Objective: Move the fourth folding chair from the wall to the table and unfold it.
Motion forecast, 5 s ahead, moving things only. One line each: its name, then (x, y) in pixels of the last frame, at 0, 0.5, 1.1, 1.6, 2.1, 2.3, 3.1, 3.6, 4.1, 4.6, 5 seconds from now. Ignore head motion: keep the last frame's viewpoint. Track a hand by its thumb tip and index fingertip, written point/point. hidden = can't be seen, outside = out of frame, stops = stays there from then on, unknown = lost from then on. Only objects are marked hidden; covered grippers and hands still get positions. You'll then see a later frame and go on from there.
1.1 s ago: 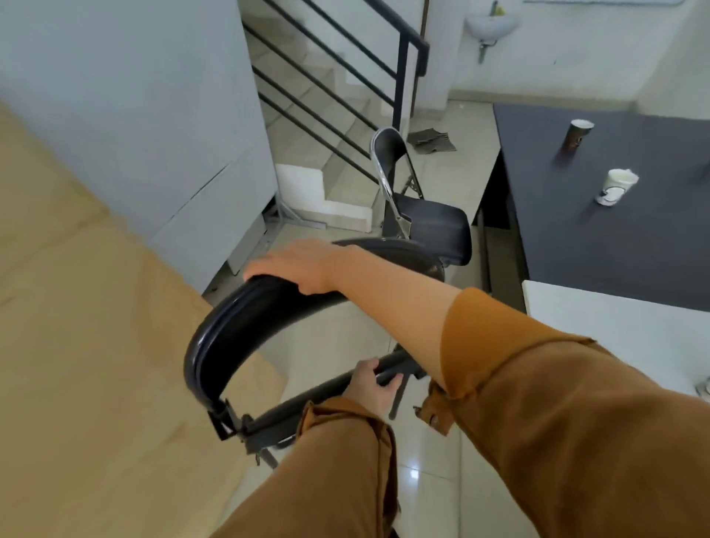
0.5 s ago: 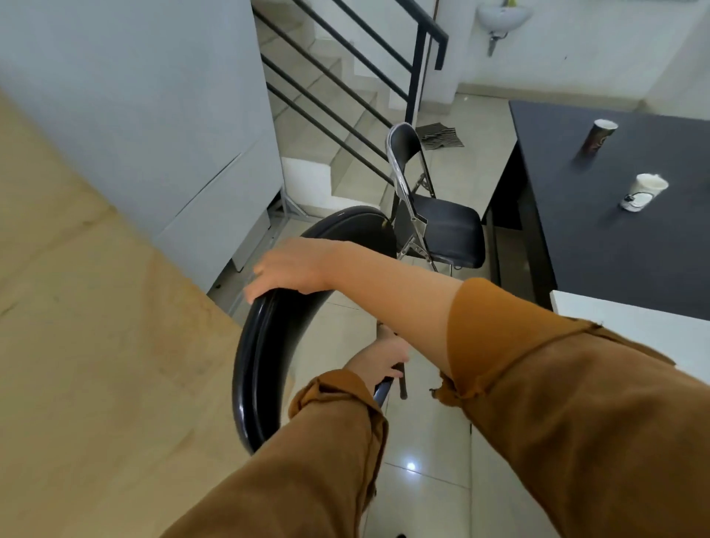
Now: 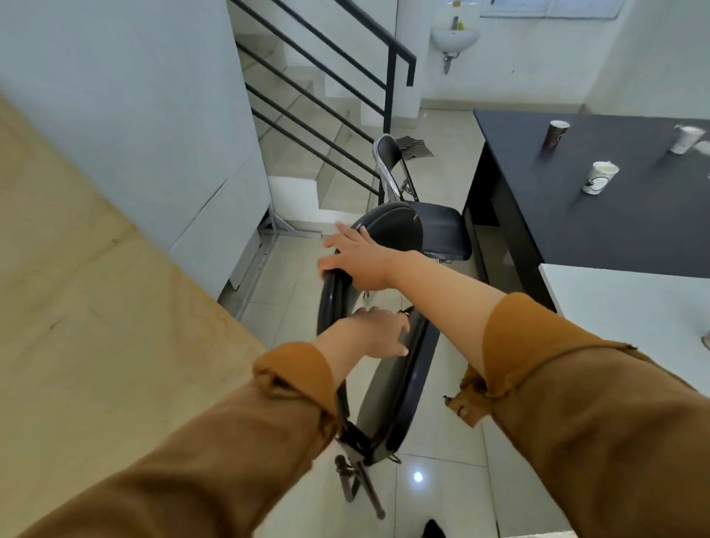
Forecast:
black folding chair with black frame: (383, 372) (391, 382) (399, 332) (376, 332) (356, 324) (359, 309) (378, 305) (415, 320) (422, 317) (425, 317) (415, 334)
left hand: (410, 343)/(412, 323) (349, 234)/(354, 217) (402, 237)/(416, 233) (369, 261)/(390, 264) (367, 248)/(383, 248) (369, 235)/(390, 238) (386, 250)/(405, 242) (398, 254)/(433, 230) (414, 248)/(438, 243) (404, 261)/(419, 261) (363, 301)/(379, 301)
right hand: (352, 273)/(323, 273) (366, 288)/(368, 226) (327, 295)/(380, 254) (336, 297)/(377, 245) (346, 277)/(376, 233) (360, 263)/(380, 221) (380, 260)/(389, 239) (430, 252)/(428, 248) (449, 320)/(438, 295) (454, 343)/(461, 328) (410, 284)/(411, 288)

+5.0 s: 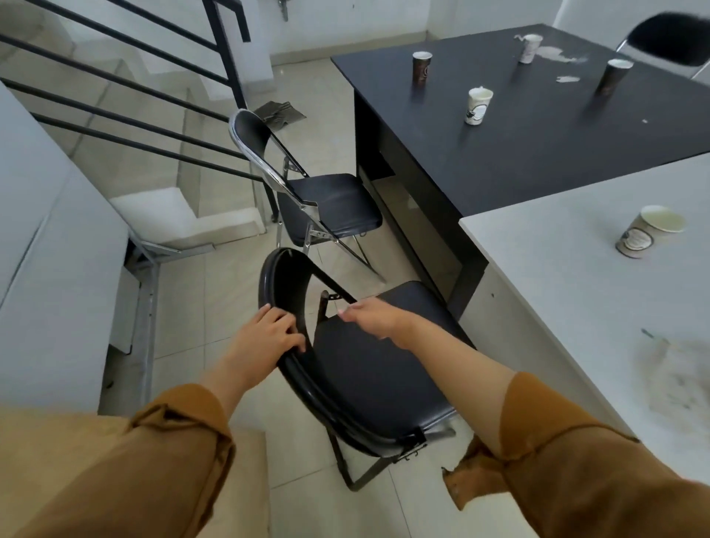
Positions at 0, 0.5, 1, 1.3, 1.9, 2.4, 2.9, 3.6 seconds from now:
black folding chair with black frame: (366, 366) (341, 362) (336, 359) (320, 362) (292, 374) (300, 364) (305, 352) (299, 357)
left hand: (288, 353)/(308, 344) (290, 360)/(300, 337) (268, 357)/(302, 340) (263, 351)/(284, 354) (217, 362)/(248, 363) (229, 351)/(262, 349) (232, 330)/(267, 326) (218, 335)/(260, 321)
right hand: (339, 312)/(340, 312) (258, 385)/(308, 324) (277, 385)/(292, 351) (268, 393)/(275, 367) (219, 407)/(240, 368) (233, 396)/(247, 364) (236, 359)/(256, 348) (218, 377)/(253, 354)

